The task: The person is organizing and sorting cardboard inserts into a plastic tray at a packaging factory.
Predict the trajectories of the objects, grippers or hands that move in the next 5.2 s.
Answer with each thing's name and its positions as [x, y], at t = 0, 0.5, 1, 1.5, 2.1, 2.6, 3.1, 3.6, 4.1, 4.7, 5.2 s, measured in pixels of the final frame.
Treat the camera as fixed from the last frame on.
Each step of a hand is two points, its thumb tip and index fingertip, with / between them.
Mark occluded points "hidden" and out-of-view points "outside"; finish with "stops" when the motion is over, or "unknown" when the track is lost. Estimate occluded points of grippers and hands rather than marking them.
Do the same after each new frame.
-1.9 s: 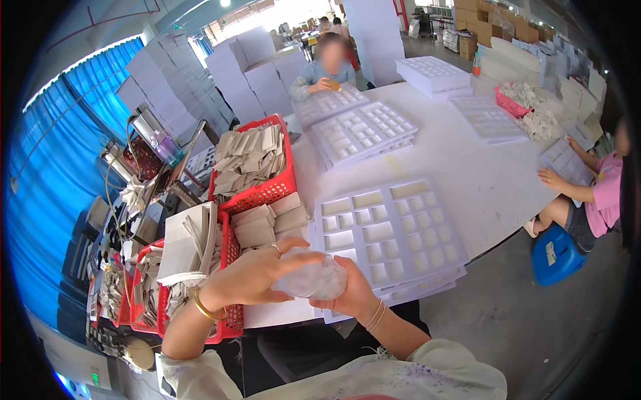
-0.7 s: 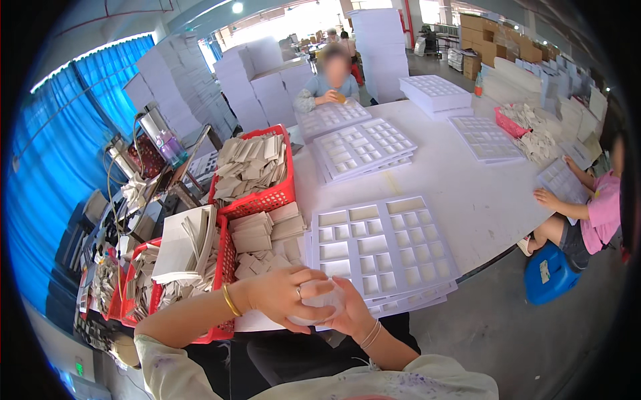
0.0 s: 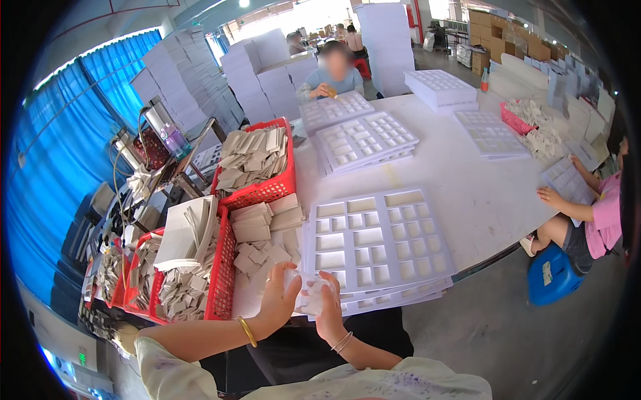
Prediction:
clear plastic jar with lid: [309, 294] [307, 302] [322, 279] [306, 309] [306, 263] [299, 253] [302, 267] [300, 258] [312, 264] [285, 269] [306, 278]
left hand: [298, 281]/[293, 266] [300, 324]/[319, 301] [315, 275]/[316, 261] [295, 336]/[313, 322] [321, 292]/[284, 248] [296, 278]/[270, 244] [283, 255]/[312, 246] [266, 261]/[294, 247] [284, 249]/[317, 249] [268, 282]/[273, 259] [283, 264]/[313, 260]
right hand: [326, 284]/[321, 272] [322, 277]/[301, 283] [339, 269]/[333, 259] [313, 285]/[292, 290] [340, 254]/[332, 241] [314, 230]/[309, 212] [306, 274]/[288, 260] [314, 267]/[293, 229] [348, 268]/[303, 266] [292, 263]/[283, 228] [314, 299]/[296, 277]

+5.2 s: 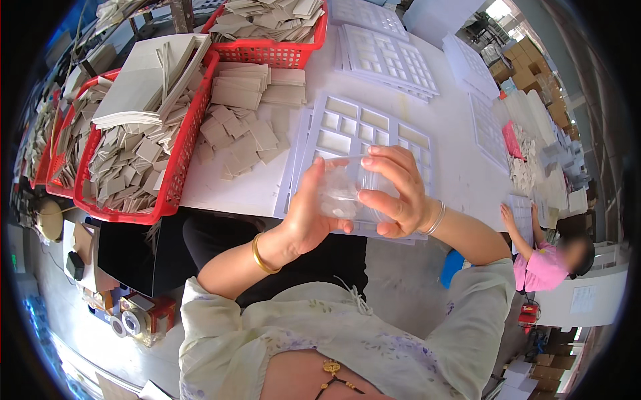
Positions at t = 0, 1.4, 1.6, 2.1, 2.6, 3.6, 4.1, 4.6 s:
clear plastic jar with lid: [355, 189] [355, 192] [354, 207] [356, 188] [360, 190] [363, 198] [362, 183] [359, 178]
left hand: [314, 155]/[349, 164] [317, 155]/[351, 171] [332, 163]/[355, 189] [313, 164]/[343, 170] [316, 165]/[344, 170] [316, 182]/[338, 165] [314, 166]/[338, 161] [314, 163]/[347, 166]
right hand: [382, 225]/[357, 187] [392, 209]/[373, 190] [393, 222]/[378, 234] [385, 218]/[382, 166] [397, 206]/[375, 174] [389, 216]/[374, 153] [377, 199]/[367, 148] [385, 183]/[363, 142]

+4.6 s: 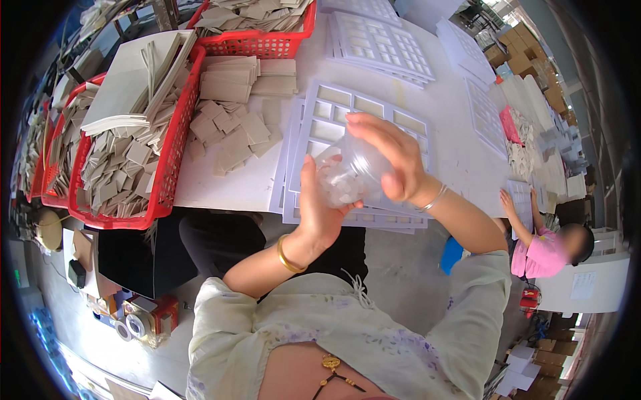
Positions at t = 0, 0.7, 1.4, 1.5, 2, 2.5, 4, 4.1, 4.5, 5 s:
clear plastic jar with lid: [353, 170] [301, 193] [166, 30] [161, 17] outside outside hidden hidden hidden hidden
left hand: [305, 156]/[340, 157] [269, 176]/[303, 168] [154, 47]/[191, 30] [150, 38]/[186, 19] [159, 15]/outside [137, 19]/[167, 18] [215, 313]/[209, 312] [239, 285]/[229, 289] [221, 278]/[219, 280] [243, 314]/[240, 313]
right hand: [380, 176]/[355, 133] [300, 190]/[291, 179] outside outside outside outside outside outside outside [370, 263]/[368, 255]

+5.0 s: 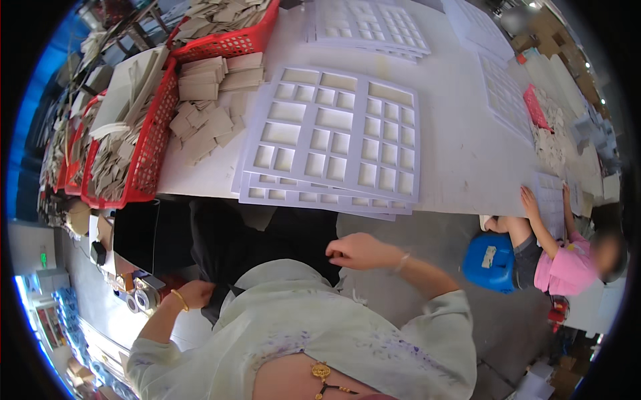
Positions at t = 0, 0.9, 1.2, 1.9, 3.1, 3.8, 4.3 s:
small square cardboard insert: hidden hidden hidden hidden [256, 71] [285, 89] [284, 89]
small square cardboard insert: hidden hidden hidden hidden [280, 90] [309, 100] [308, 99]
left hand: [212, 294]/[211, 293] [233, 235]/[229, 233] [221, 231]/[215, 229] [123, 167]/[119, 164] [261, 86]/[261, 84] [290, 94]/[292, 93] [287, 95]/[294, 91]
right hand: [330, 259]/[332, 251] [323, 251]/[329, 251] [312, 253]/[318, 251] [310, 232]/[311, 226] [280, 96]/[281, 95] [317, 97]/[315, 92] [315, 100]/[311, 92]

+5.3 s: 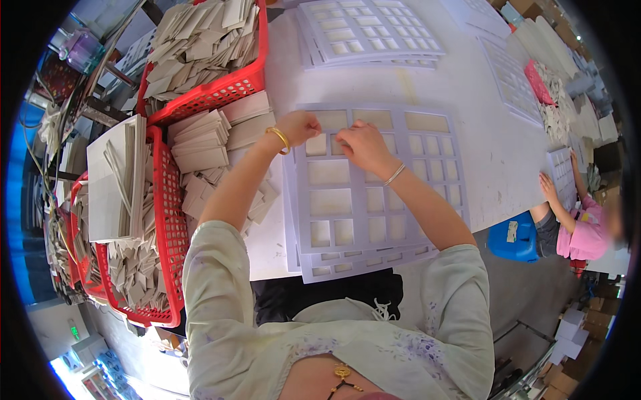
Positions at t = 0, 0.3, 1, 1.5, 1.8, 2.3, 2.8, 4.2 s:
left hand: [316, 134]/[315, 133] [317, 135]/[316, 135] [301, 161]/[312, 147] [141, 253]/[139, 249] [152, 249]/[148, 244] [150, 245]/[148, 243] [135, 253]/[133, 250] [354, 132]/[354, 130]
right hand: [346, 146]/[343, 144] [346, 146]/[342, 144] [351, 141]/[343, 137] [346, 139]/[337, 135] [326, 168]/[319, 165] [319, 195]/[315, 193] [300, 222]/[296, 222] [407, 121]/[404, 121]

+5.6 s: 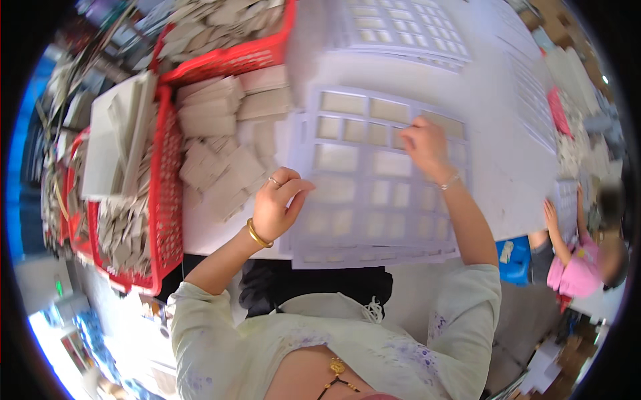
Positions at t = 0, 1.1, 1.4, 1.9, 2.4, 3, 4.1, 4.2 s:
rectangular cardboard insert: hidden hidden hidden [294, 175] [342, 154] stops
rectangular cardboard insert: hidden hidden hidden [264, 164] [282, 184] [299, 188] [343, 188] [339, 189]
left hand: [304, 190]/[310, 187] [252, 166]/[246, 151] [241, 159]/[234, 147] [246, 157]/[243, 158] [264, 180]/[268, 181] [287, 188]/[278, 176] [323, 195]/[326, 185] [313, 195]/[314, 185]
right hand: [407, 140]/[404, 138] [312, 199]/[303, 198] [288, 223]/[280, 223] [298, 177]/[303, 163] [356, 154]/[360, 144] [351, 155]/[354, 141] [358, 189]/[358, 187] [360, 187]/[360, 186]

